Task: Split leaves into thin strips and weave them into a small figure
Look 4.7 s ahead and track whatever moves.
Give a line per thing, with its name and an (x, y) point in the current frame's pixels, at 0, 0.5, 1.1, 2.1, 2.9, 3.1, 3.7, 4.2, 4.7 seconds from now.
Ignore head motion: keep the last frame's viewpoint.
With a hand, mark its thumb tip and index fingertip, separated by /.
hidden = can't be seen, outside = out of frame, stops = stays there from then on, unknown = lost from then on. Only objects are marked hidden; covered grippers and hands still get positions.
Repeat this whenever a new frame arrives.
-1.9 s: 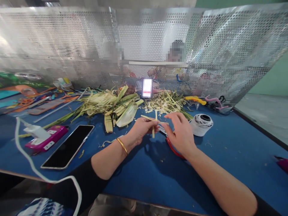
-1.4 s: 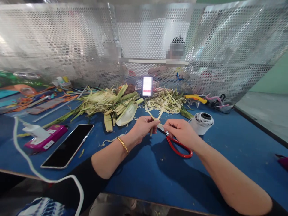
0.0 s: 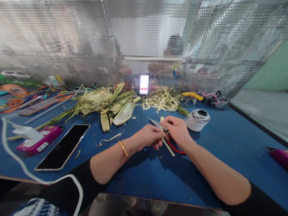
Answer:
small woven leaf-strip cross: (163, 134) (154, 117) (152, 117) (159, 129) (155, 120) (161, 118) (159, 129) (160, 126) (162, 134)
left hand: (170, 135)/(168, 141) (156, 117)/(159, 116) (154, 113)/(159, 117) (168, 127)/(162, 134) (161, 118)/(161, 124) (159, 112)/(162, 118) (167, 122)/(166, 129) (166, 123)/(167, 128) (166, 130)/(167, 135)
right hand: (160, 122)/(165, 128) (154, 126)/(158, 134) (162, 119)/(162, 117) (160, 120)/(165, 127) (162, 117)/(164, 121) (169, 111)/(170, 114) (164, 115)/(167, 121) (164, 114)/(164, 120) (160, 122)/(164, 126)

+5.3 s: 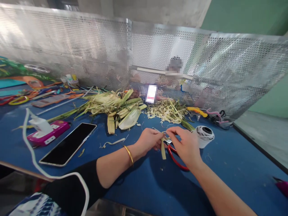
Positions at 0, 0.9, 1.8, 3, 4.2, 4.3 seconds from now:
small woven leaf-strip cross: (163, 141) (165, 131) (161, 131) (165, 134) (163, 131) (163, 132)
left hand: (166, 135)/(167, 141) (166, 133)/(168, 133) (161, 130)/(162, 131) (168, 139)/(168, 138) (166, 133)/(166, 133) (165, 134)/(167, 133)
right hand: (168, 133)/(166, 134) (159, 142)/(155, 141) (166, 134)/(161, 131) (165, 132)/(171, 139) (166, 130)/(167, 137) (166, 132)/(167, 139)

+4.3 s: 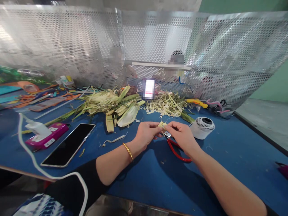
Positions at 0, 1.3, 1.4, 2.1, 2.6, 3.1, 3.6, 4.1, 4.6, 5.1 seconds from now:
small woven leaf-strip cross: (162, 126) (168, 136) (168, 135) (163, 131) (164, 131) (158, 123) stops
left hand: (164, 128)/(165, 128) (174, 140)/(171, 143) (174, 139)/(171, 143) (166, 134)/(166, 136) (171, 134)/(166, 138) (163, 126)/(161, 129) (162, 128)/(162, 130) (164, 123)/(161, 128) (163, 122)/(161, 123) (165, 125)/(161, 128)
right hand: (165, 126)/(167, 133) (167, 125)/(170, 130) (166, 125)/(169, 131) (165, 125)/(166, 130) (168, 124)/(168, 128) (162, 133)/(157, 132) (162, 134)/(158, 133) (164, 132)/(160, 133) (167, 127)/(165, 124) (162, 129)/(165, 136)

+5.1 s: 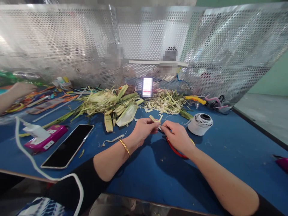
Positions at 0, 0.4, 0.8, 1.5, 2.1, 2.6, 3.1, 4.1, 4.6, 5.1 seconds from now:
small woven leaf-strip cross: (158, 122) (163, 131) (163, 135) (156, 135) (156, 134) (154, 127) (153, 128) (156, 132) (157, 136) (155, 126)
left hand: (163, 123)/(159, 126) (167, 134)/(166, 136) (172, 137)/(167, 142) (163, 131)/(158, 137) (162, 131)/(162, 139) (159, 127)/(157, 125) (157, 128)/(156, 127) (158, 126)/(159, 133) (162, 134)/(162, 139) (156, 128)/(156, 131)
right hand: (161, 127)/(164, 133) (163, 124)/(162, 127) (162, 126)/(164, 133) (157, 127)/(160, 133) (164, 124)/(164, 129) (154, 135)/(154, 140) (156, 137)/(160, 145) (161, 124)/(162, 133) (160, 125)/(162, 131) (156, 130)/(154, 135)

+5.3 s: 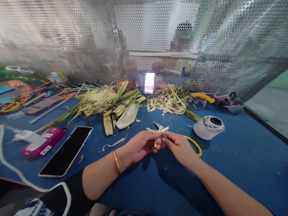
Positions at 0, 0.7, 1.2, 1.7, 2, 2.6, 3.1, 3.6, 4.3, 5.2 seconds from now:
small woven leaf-strip cross: (158, 132) (160, 130) (158, 130) (158, 129) (159, 132) (162, 137) (161, 136) (159, 134) (162, 138) (162, 138)
left hand: (162, 134)/(161, 140) (161, 132)/(163, 137) (163, 134)/(162, 136) (163, 131)/(162, 133) (166, 136)/(163, 132) (166, 141)/(165, 138) (162, 138)/(161, 137) (163, 138)/(160, 134) (161, 133)/(158, 138) (158, 132)/(155, 138)
right hand: (160, 138)/(160, 146) (160, 136)/(162, 145) (158, 138)/(160, 148) (160, 137)/(157, 139) (170, 128)/(165, 139) (164, 132)/(166, 137) (169, 128)/(170, 136) (163, 133)/(163, 134) (162, 132)/(164, 139) (165, 133)/(166, 140)

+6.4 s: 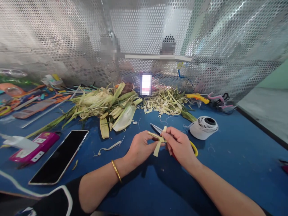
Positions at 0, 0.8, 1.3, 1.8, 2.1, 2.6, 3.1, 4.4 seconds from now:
small woven leaf-strip cross: (161, 139) (157, 133) (162, 127) (162, 127) hidden hidden hidden hidden
green corn husk piece: (189, 116) (189, 116) (189, 116) (189, 115) (218, 107) (181, 107) (160, 126) (166, 146)
left hand: (163, 144)/(162, 143) (160, 133)/(164, 137) (156, 131)/(152, 138) (169, 145)/(167, 151) (171, 128)/(170, 133) (169, 124)/(169, 127) (166, 126)/(164, 130) (165, 125)/(165, 132)
right hand: (162, 132)/(163, 140) (151, 142)/(150, 143) (181, 120)/(179, 123) (205, 122)/(204, 124) (217, 115)/(216, 118) (190, 119)/(192, 116) (162, 135)/(169, 136) (169, 131)/(169, 138)

